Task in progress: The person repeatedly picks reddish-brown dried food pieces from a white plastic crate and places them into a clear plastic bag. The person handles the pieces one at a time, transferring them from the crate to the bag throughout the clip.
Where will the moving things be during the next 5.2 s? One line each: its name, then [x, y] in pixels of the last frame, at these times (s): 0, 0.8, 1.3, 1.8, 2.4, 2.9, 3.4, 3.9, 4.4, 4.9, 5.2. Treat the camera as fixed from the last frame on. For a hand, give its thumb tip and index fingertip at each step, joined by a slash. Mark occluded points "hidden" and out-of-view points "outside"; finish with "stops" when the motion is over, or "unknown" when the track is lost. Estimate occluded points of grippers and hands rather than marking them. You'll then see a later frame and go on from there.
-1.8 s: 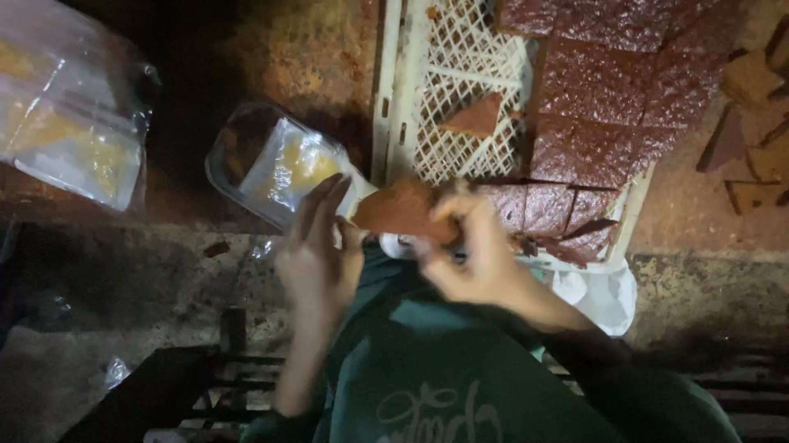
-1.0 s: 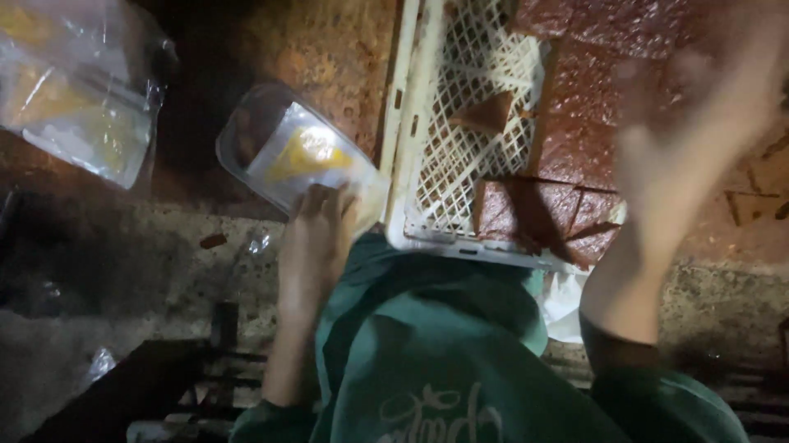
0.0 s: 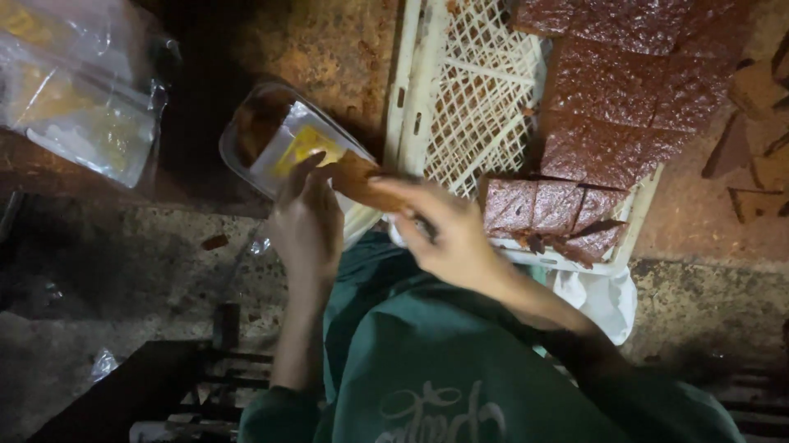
reddish-brown triangular piece: [360, 181] [401, 178] hidden hidden hidden hidden hidden hidden hidden hidden hidden
reddish-brown triangular piece: hidden hidden hidden hidden [406, 185] [359, 213] [508, 159] hidden hidden hidden hidden
reddish-brown triangular piece: [505, 204] [505, 204] [505, 204] [505, 204] [505, 204] [505, 204] [507, 204] [508, 204] [540, 158] [463, 182] [406, 209]
clear bag with yellow label: [311, 158] [361, 128] hidden hidden hidden hidden hidden hidden hidden hidden hidden
clear bag with yellow label: hidden [314, 154] [314, 154] [314, 154] [314, 158] [316, 158] [498, 184] hidden hidden hidden hidden
clear bag with yellow label: hidden hidden hidden hidden hidden hidden [317, 163] [317, 163] [317, 163] [319, 158] [358, 138]
left hand: [320, 184]/[333, 176] [387, 185]/[400, 158] [378, 197]/[376, 179] [339, 191]/[329, 205] [336, 199]/[347, 173] [358, 186]/[345, 157] [444, 244]/[469, 233] [371, 194]/[348, 192] [337, 188]/[329, 195] [342, 204]/[362, 171] [378, 195]/[395, 155]
right hand: [392, 217]/[376, 188] [401, 200]/[408, 171] unknown

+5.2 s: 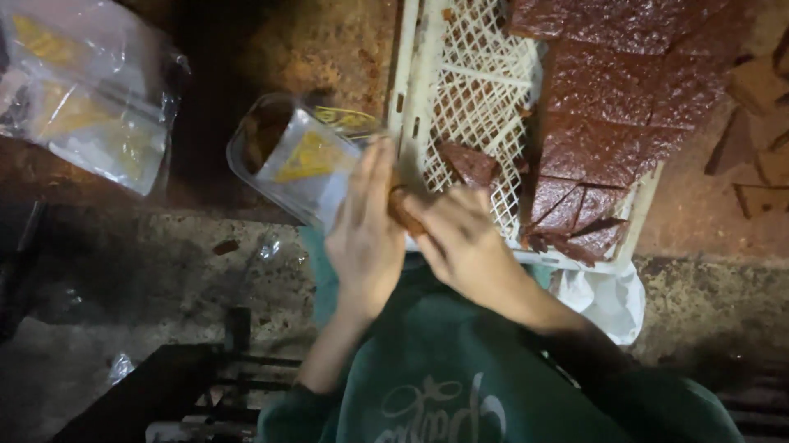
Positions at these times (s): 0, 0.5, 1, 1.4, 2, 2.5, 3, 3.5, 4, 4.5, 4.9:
reddish-brown triangular piece: [469, 164] [469, 164] [474, 162] [442, 167] [367, 198] [404, 146] hidden hidden hidden hidden hidden
reddish-brown triangular piece: hidden hidden hidden hidden hidden hidden hidden [463, 85] [466, 125] [365, 204] [405, 167]
clear bag with yellow label: [308, 164] [308, 164] [308, 164] [321, 161] [311, 167] [401, 155] hidden hidden hidden hidden hidden
clear bag with yellow label: hidden hidden hidden hidden hidden [315, 165] [315, 165] [315, 165] [321, 164] [324, 160] [404, 173]
left hand: [378, 196]/[393, 157] [366, 197]/[354, 175] [373, 192]/[355, 206] [331, 197]/[331, 188] [326, 199]/[333, 171] [424, 218]/[444, 204] [362, 200]/[352, 208] [327, 192]/[333, 206] [322, 192]/[327, 200] [343, 195]/[351, 156] [436, 250]/[457, 225]
right hand: [424, 225]/[414, 201] [611, 96]/[683, 55] [472, 178]/[478, 146] [449, 197]/[463, 167] [384, 224]/[386, 202] [429, 176]/[448, 151] [512, 26]/outside [475, 101]/[488, 105] [477, 152]/[497, 133] [382, 217]/[364, 201] [432, 188]/[427, 142]

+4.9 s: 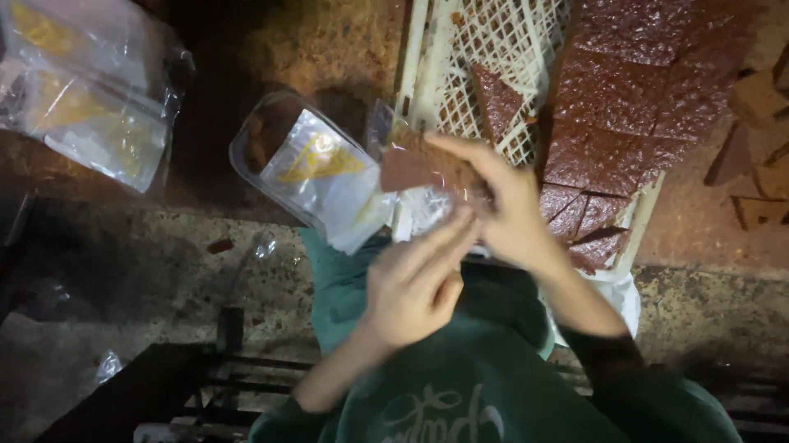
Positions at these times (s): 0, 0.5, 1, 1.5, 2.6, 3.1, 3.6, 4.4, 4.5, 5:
reddish-brown triangular piece: [496, 101] [494, 97] [497, 140] [373, 208] hidden hidden hidden hidden hidden hidden
reddish-brown triangular piece: [557, 201] [557, 201] [557, 201] [557, 201] [557, 201] [573, 200] [487, 181] [376, 182] [377, 139] hidden
clear bag with yellow label: [323, 172] [323, 172] [325, 161] [326, 157] hidden hidden hidden hidden hidden hidden
clear bag with yellow label: hidden hidden hidden hidden [325, 161] [325, 161] [320, 165] [357, 121] [394, 151] hidden
left hand: [447, 251]/[470, 227] [380, 197]/[342, 226] [341, 191]/[340, 197] [343, 204]/[355, 152] [383, 207]/[360, 179] [353, 192]/[342, 196] [349, 193]/[354, 178] [397, 197]/[407, 152] [426, 210]/[443, 182] [337, 160]/[301, 139]
right hand: [446, 189]/[443, 141] [483, 113]/[512, 63] [476, 161]/[499, 137] [389, 233]/[381, 212] [505, 231]/[526, 191] [550, 224]/[573, 206] [503, 206]/[521, 184] [418, 199]/[407, 175] [437, 178]/[443, 150] [741, 145]/[759, 169]

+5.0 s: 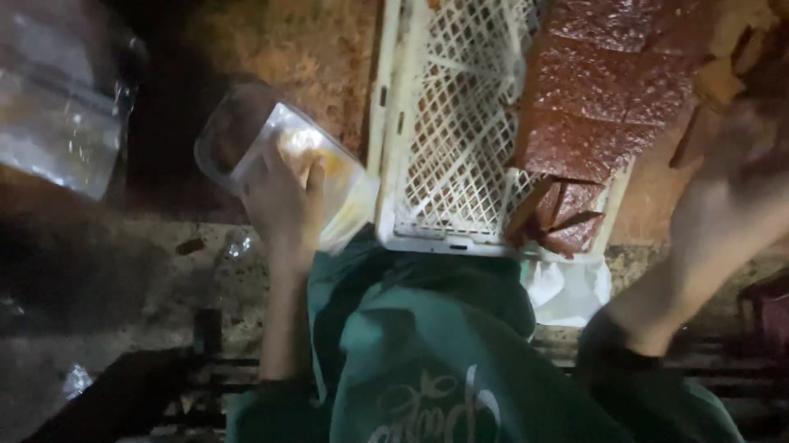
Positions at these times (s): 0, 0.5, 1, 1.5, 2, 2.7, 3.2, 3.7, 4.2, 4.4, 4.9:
reddish-brown triangular piece: hidden hidden hidden [447, 190] [371, 204] [383, 169] [457, 178] hidden hidden hidden hidden
reddish-brown triangular piece: hidden hidden [468, 160] [448, 134] [448, 134] [448, 134] [448, 134] [435, 134] [369, 219] [358, 195] [435, 155]
reddish-brown triangular piece: hidden hidden [511, 131] [494, 139] stops
clear bag with yellow label: [306, 160] [306, 160] [306, 160] [302, 165] [304, 145] [371, 157] [460, 192] hidden hidden hidden hidden
clear bag with yellow label: hidden hidden hidden hidden hidden [307, 170] [307, 170] [307, 170] [304, 159] [302, 157] [435, 175]
left hand: [319, 162]/[279, 142] [343, 168]/[322, 212] [333, 189]/[329, 178] [327, 196]/[338, 180] [345, 184]/[349, 145] [410, 196]/[439, 170] [465, 259]/[482, 245] [350, 193]/[321, 210] [324, 202]/[342, 178] [328, 193]/[331, 144] [458, 248]/[482, 233]
right hand: [716, 136]/[736, 160] [512, 212]/[581, 186] [454, 197]/[463, 136] [437, 201]/[440, 188] [395, 231]/[378, 227] [430, 177]/[437, 162] [493, 185]/[494, 160] [408, 178]/[416, 143] [385, 232]/[399, 197] [372, 227]/[363, 192] [481, 149]/[493, 115]

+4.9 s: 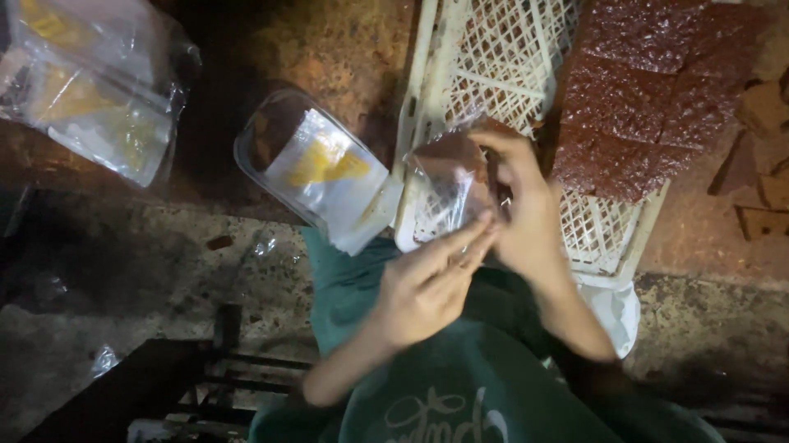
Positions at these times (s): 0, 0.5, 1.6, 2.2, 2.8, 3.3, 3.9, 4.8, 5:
reddish-brown triangular piece: [503, 130] [503, 130] [374, 201] hidden hidden hidden hidden hidden hidden
reddish-brown glossy chunk: [582, 160] [582, 160] [582, 160] [582, 160] [517, 151] [499, 181] [467, 179] [732, 217] [732, 217]
reddish-brown triangular piece: hidden hidden hidden hidden [631, 168] [631, 168] [631, 168] [635, 162] [665, 165]
clear bag with yellow label: [328, 172] [328, 172] [343, 137] hidden hidden hidden hidden hidden hidden
left hand: [472, 254]/[496, 241] [377, 195]/[343, 228] [368, 204]/[375, 170] [370, 198]/[360, 182] [360, 191]/[351, 196] [343, 197]/[353, 173] [351, 199]/[356, 183] [361, 191]/[361, 179] [358, 190]/[361, 178]
right hand: [501, 159]/[515, 126] [505, 136]/[541, 109] [397, 212]/[390, 201] [636, 112]/[687, 72] [517, 166]/[534, 173] [512, 205]/[543, 182] [465, 218]/[448, 167] [581, 175]/[612, 176] [625, 160]/[686, 163]

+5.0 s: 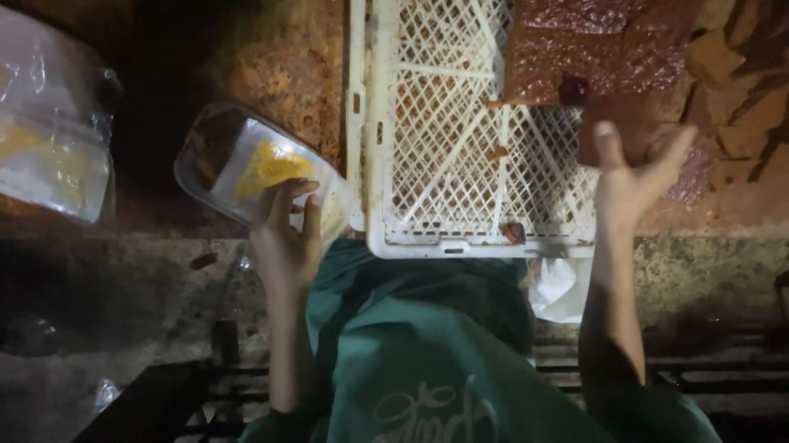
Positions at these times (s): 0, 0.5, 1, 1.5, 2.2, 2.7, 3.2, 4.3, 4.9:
reddish-brown triangular piece: [616, 130] [502, 174] [472, 142] [471, 155] [442, 155] [440, 154] [440, 154] [440, 154] hidden
reddish-brown narrow wedge: [622, 131] [622, 131] [622, 131] [622, 131] [622, 131] [647, 125] [540, 154] [379, 223] [446, 149]
clear bag with yellow label: [274, 171] [274, 171] [274, 171] [274, 171] [274, 171] [274, 171] [271, 178] [317, 135] [462, 171]
left hand: [313, 198]/[314, 186] [311, 198]/[313, 185] [298, 205]/[288, 187] [289, 201]/[286, 205] [294, 196]/[284, 192] [301, 201]/[292, 206] [299, 218]/[317, 188] [346, 208]/[381, 160] [480, 254]/[515, 239]
right hand: [580, 130]/[639, 125] [501, 183]/[515, 184] [473, 159]/[494, 117] [488, 151]/[499, 132] [465, 198]/[464, 153] [594, 132]/[618, 115] [535, 178]/[562, 160] [403, 225]/[390, 193] [480, 168]/[495, 137]

